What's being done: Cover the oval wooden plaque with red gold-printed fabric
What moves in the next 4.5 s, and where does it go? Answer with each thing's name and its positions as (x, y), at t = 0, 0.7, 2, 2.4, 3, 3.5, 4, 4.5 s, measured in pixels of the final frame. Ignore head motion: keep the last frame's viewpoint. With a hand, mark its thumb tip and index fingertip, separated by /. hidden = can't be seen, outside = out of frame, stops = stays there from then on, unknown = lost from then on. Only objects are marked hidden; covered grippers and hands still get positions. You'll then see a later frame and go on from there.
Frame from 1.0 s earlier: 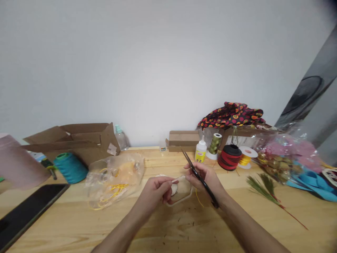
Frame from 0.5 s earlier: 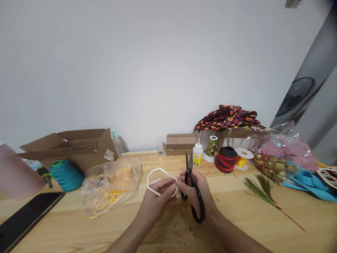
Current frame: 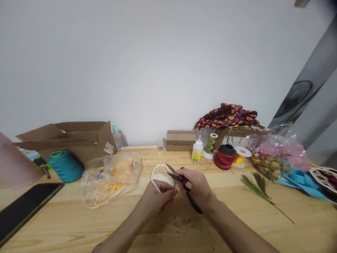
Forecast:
black-handled scissors: (183, 184) (189, 181) hidden (202, 204) (195, 205) stops
thin oval wooden frame: (163, 180) (165, 180) outside (161, 186) (159, 188) stops
left hand: (178, 190)/(174, 201) (177, 193)/(173, 204) outside (177, 199)/(178, 200) (172, 198)/(176, 192) (172, 198)/(177, 191) (173, 201)/(170, 213) (173, 202)/(169, 216)

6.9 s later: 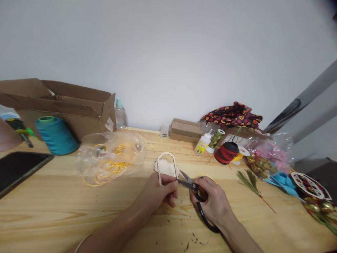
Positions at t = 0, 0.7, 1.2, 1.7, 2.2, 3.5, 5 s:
left hand: (181, 184)/(178, 197) (182, 184)/(181, 190) (182, 182)/(180, 192) (182, 184)/(181, 190) (181, 184)/(179, 194) (182, 184)/(178, 196) (182, 183)/(179, 192)

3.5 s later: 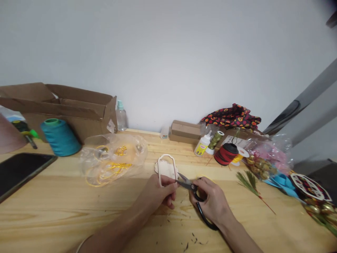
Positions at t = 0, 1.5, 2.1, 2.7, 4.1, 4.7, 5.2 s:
black-handled scissors: (196, 193) (197, 194) (196, 194) (196, 192) (196, 193) (201, 185) (252, 212)
thin oval wooden frame: (167, 172) (167, 171) (167, 173) (167, 174) (169, 173) (174, 171) (175, 173)
left hand: (182, 185)/(177, 196) (182, 184)/(178, 193) (181, 187)/(177, 194) (182, 188)/(179, 196) (182, 187)/(181, 193) (188, 185)/(182, 201) (189, 190)/(189, 195)
right hand: (195, 192)/(188, 186) (196, 192)/(190, 185) (196, 192)/(189, 185) (197, 193)/(189, 185) (197, 193)/(190, 185) (184, 179)/(189, 167) (227, 200)/(229, 193)

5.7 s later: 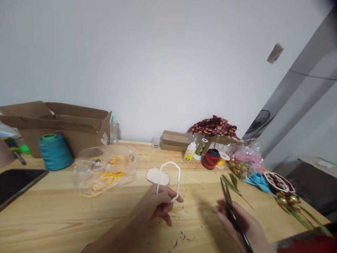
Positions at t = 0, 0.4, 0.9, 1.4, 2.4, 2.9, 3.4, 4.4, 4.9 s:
black-handled scissors: (234, 215) (190, 176) (187, 179) (183, 193) (185, 189) (181, 195) (183, 185) (179, 190) (180, 183)
thin oval wooden frame: (168, 183) (168, 178) (165, 178) (159, 174) (156, 176) (156, 176) (156, 175) (155, 173) (163, 182)
left hand: (172, 199)/(181, 201) (170, 190)/(176, 196) (173, 187)/(170, 200) (168, 180)/(168, 193) (168, 182)/(171, 186) (168, 180)/(171, 184) unknown
right hand: (217, 215)/(217, 206) (177, 173)/(179, 164) (176, 175)/(179, 169) (179, 197)/(178, 188) (179, 189)/(179, 185) (180, 194)/(176, 189) (181, 184)/(180, 182) (179, 193)/(175, 186) (179, 182)/(176, 179)

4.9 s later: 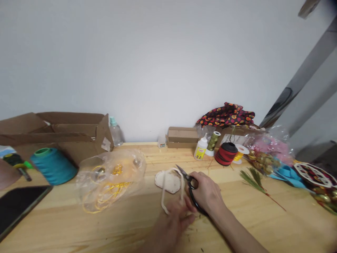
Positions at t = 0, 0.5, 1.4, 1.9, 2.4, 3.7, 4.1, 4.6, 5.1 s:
black-handled scissors: (192, 186) (190, 193) (188, 193) (189, 194) (191, 183) (201, 195) (204, 201) (239, 210) (288, 233)
thin oval wooden frame: (173, 191) (158, 177) (161, 179) (159, 178) hidden (168, 180) (164, 178) (163, 177) (165, 181)
left hand: (181, 195)/(184, 202) (171, 181)/(176, 184) (175, 185)/(179, 188) (172, 182)/(179, 183) unknown
right hand: (191, 186)/(188, 182) (188, 195)/(184, 187) (188, 194)/(184, 189) (189, 195)/(185, 190) (191, 186)/(188, 182) (205, 200)/(195, 189) (193, 195)/(192, 182) (221, 197)/(218, 188) (254, 233)/(256, 225)

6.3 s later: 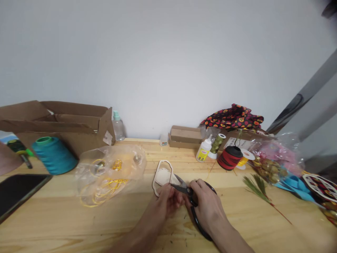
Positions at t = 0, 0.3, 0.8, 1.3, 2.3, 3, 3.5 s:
black-handled scissors: (193, 197) (193, 194) (192, 197) (192, 192) (195, 191) (193, 197) (191, 194)
right hand: (190, 194)/(189, 194) (187, 190)/(189, 190) (189, 197)/(187, 194) (187, 188)/(189, 187) (189, 187)/(190, 187) (190, 196)/(187, 193) (189, 190)/(187, 190)

